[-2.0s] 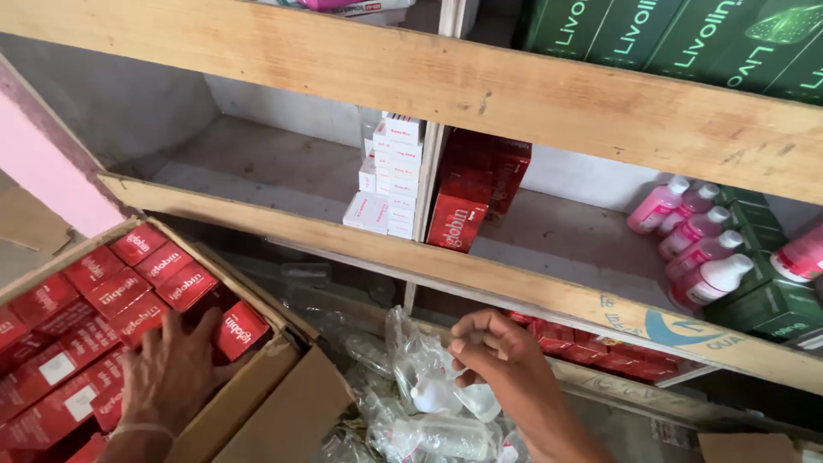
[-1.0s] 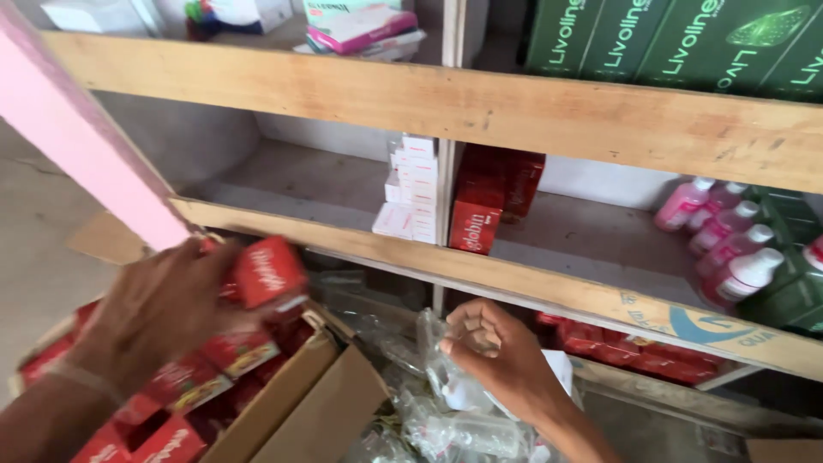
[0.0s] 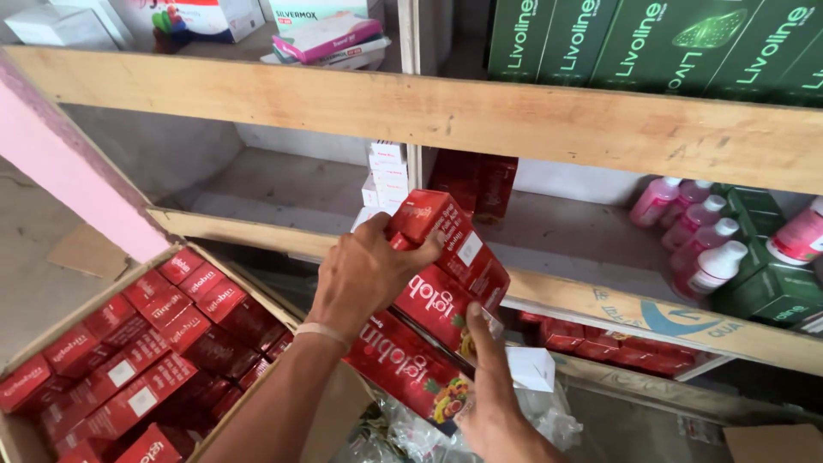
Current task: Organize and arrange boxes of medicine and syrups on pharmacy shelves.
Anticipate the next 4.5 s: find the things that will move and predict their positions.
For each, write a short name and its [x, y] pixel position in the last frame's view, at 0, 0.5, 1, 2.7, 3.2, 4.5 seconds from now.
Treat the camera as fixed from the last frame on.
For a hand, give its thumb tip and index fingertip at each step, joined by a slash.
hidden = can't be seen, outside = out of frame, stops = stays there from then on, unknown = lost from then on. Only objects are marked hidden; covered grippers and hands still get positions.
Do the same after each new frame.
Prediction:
red Iglobin syrup box: [457, 247] [467, 224] [493, 237] [464, 263] [439, 266] [535, 232]
red Iglobin syrup box: [435, 305] [447, 288] [465, 302] [449, 332] [421, 326] [435, 290]
red Iglobin syrup box: [405, 369] [416, 348] [424, 359] [390, 357] [361, 355] [436, 356]
left hand: [438, 242]/[393, 243] [437, 210]/[396, 214] [447, 233]/[440, 220] unknown
right hand: [476, 309]/[467, 313] [518, 287]/[488, 289] [551, 285]/[494, 285] [507, 311]/[488, 313] [508, 308]/[498, 282] [515, 273]/[553, 223]

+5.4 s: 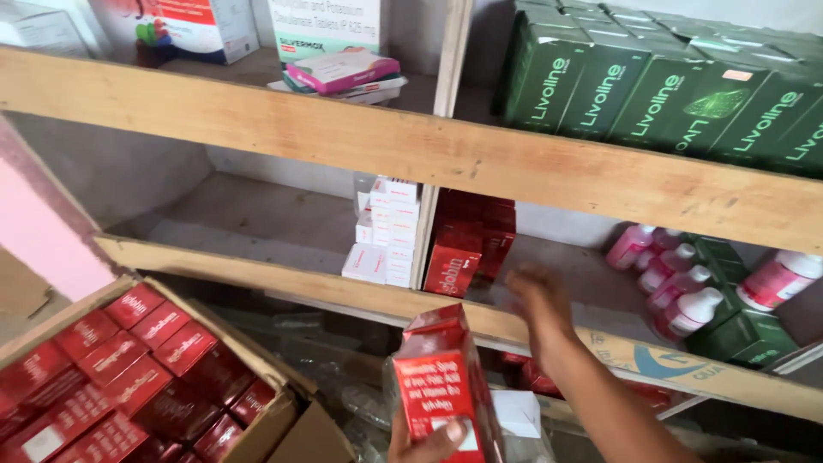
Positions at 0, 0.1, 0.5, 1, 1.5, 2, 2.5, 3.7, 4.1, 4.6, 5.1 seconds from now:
red Iglobin syrup box: [440, 332] [468, 364] [470, 377] [474, 392] [541, 282] [485, 279] stops
red Iglobin syrup box: [440, 405] [426, 397] [405, 402] [409, 405] [413, 402] [414, 406] [456, 389] [504, 240] [499, 219] [502, 211] [498, 208]
left hand: [454, 422]/[442, 363] [429, 412]/[435, 364] [387, 384]/[414, 355] [440, 408]/[434, 380] [441, 411]/[430, 381] [447, 414]/[427, 380] [474, 438]/[422, 347] [461, 407]/[448, 375] [466, 411]/[454, 381] [473, 416]/[460, 385] [478, 414]/[463, 383]
right hand: [508, 284]/[516, 272] [494, 319]/[491, 316] [450, 400]/[463, 344] [468, 394]/[476, 359] [512, 316]/[543, 275] [495, 314]/[505, 283] [459, 427]/[446, 345] [506, 285]/[518, 237] [499, 231]/[511, 192] [503, 220]/[521, 193] [508, 215]/[518, 190]

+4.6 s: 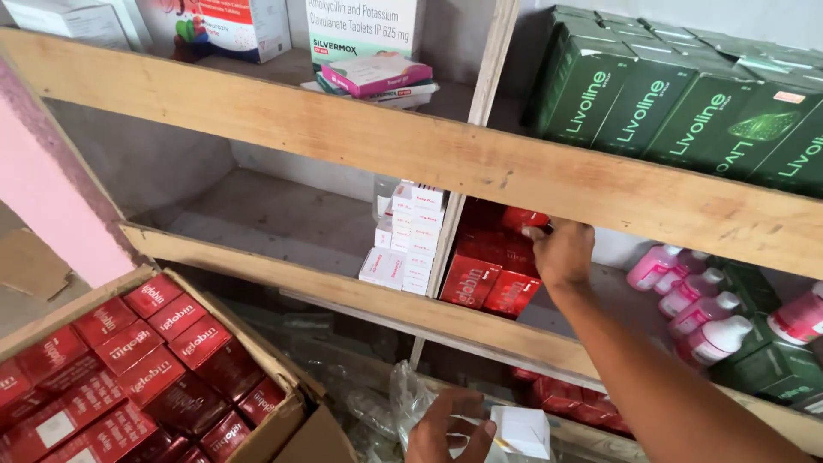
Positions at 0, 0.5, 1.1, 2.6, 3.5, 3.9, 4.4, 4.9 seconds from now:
open cardboard carton of red syrup boxes: [148, 379] [148, 379] [148, 379] [148, 379] outside [175, 462] outside outside
left hand: [486, 426]/[473, 393] [491, 424]/[476, 392] [491, 428]/[475, 396] [431, 426]/[423, 390] [269, 443]/[257, 432] outside outside/[400, 462] [340, 408]/[304, 361]
right hand: [523, 229]/[543, 202] [529, 224]/[541, 200] [514, 224]/[530, 183] [439, 426]/[431, 394] [428, 457]/[417, 424] [428, 419]/[422, 391] [461, 452]/[458, 418] outside

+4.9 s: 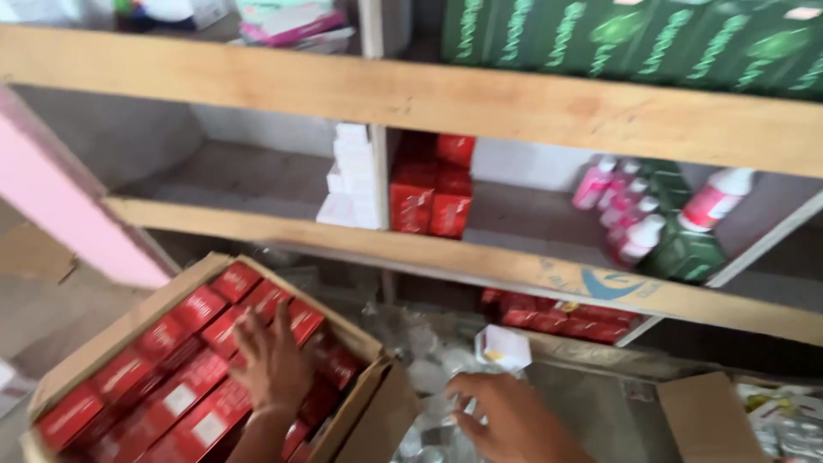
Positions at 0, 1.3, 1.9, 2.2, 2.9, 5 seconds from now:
red Iglobin syrup box: hidden [451, 312] [515, 286] [561, 267] [511, 290] [479, 161]
red Iglobin syrup box: hidden [385, 359] [415, 304] [458, 271] [424, 308] hidden
left hand: [318, 339]/[281, 302] [438, 331]/[387, 261] [459, 210]/[395, 187] [494, 194]/[419, 177] [463, 366]/[417, 305] unknown
right hand: [459, 416]/[453, 392] [419, 385]/[425, 284] [468, 358]/[459, 304] [469, 342]/[464, 303] [471, 328]/[465, 301] [496, 175]/[489, 157]

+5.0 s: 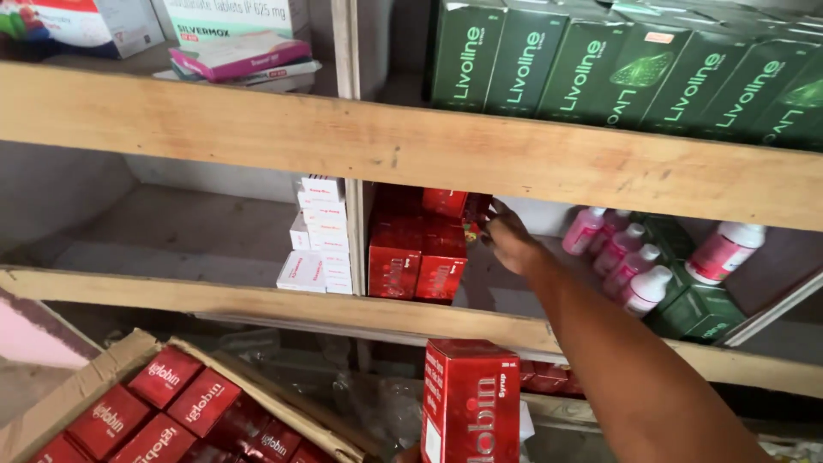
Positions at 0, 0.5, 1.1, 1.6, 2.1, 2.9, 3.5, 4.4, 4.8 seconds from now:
red Iglobin syrup box: hidden hidden [485, 395] [521, 355] [518, 316] [509, 234] [472, 237] stops
right hand: [485, 220]/[476, 200] [492, 220]/[487, 216] [481, 447]/[476, 369] [502, 411]/[527, 327] [519, 356]/[540, 287] [496, 287]/[525, 221] [478, 270]/[496, 228] [462, 401]/[483, 340] [469, 416]/[482, 354]

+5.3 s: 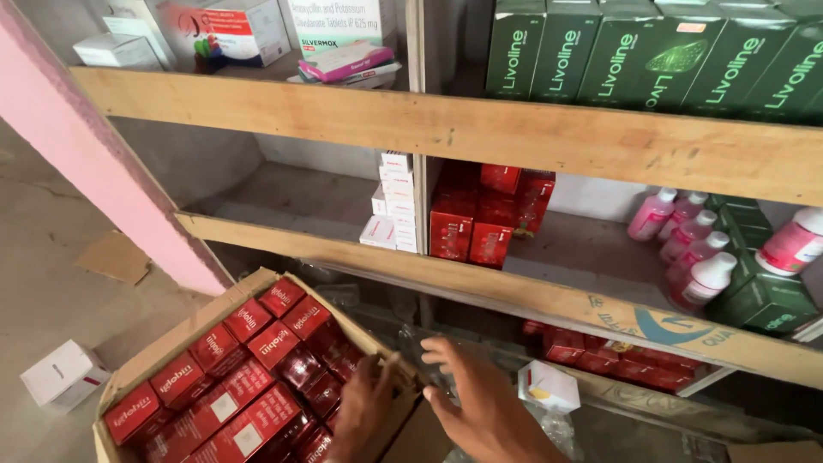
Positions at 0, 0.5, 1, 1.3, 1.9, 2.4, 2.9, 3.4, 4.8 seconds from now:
open cardboard carton of red syrup boxes: [251, 386] [251, 381] [311, 405] [308, 389] stops
pair of red Iglobin syrup boxes: hidden hidden [369, 346] [369, 346] [372, 343] [377, 349] [384, 363] [413, 357] [464, 331]
left hand: [393, 377]/[380, 356] [391, 371]/[390, 376] [446, 439]/[442, 431] [399, 343]/[380, 323] [379, 389]/[346, 328] [381, 387]/[352, 333] [384, 393]/[358, 357] [423, 381]/[380, 321] [504, 423]/[483, 357]
right hand: [427, 392]/[433, 340] [491, 366]/[486, 329] [455, 370]/[449, 332] [483, 377]/[477, 342] [476, 391]/[473, 377] [474, 397]/[469, 384] [477, 402]/[474, 385] [444, 429]/[462, 313] [465, 374]/[531, 290]

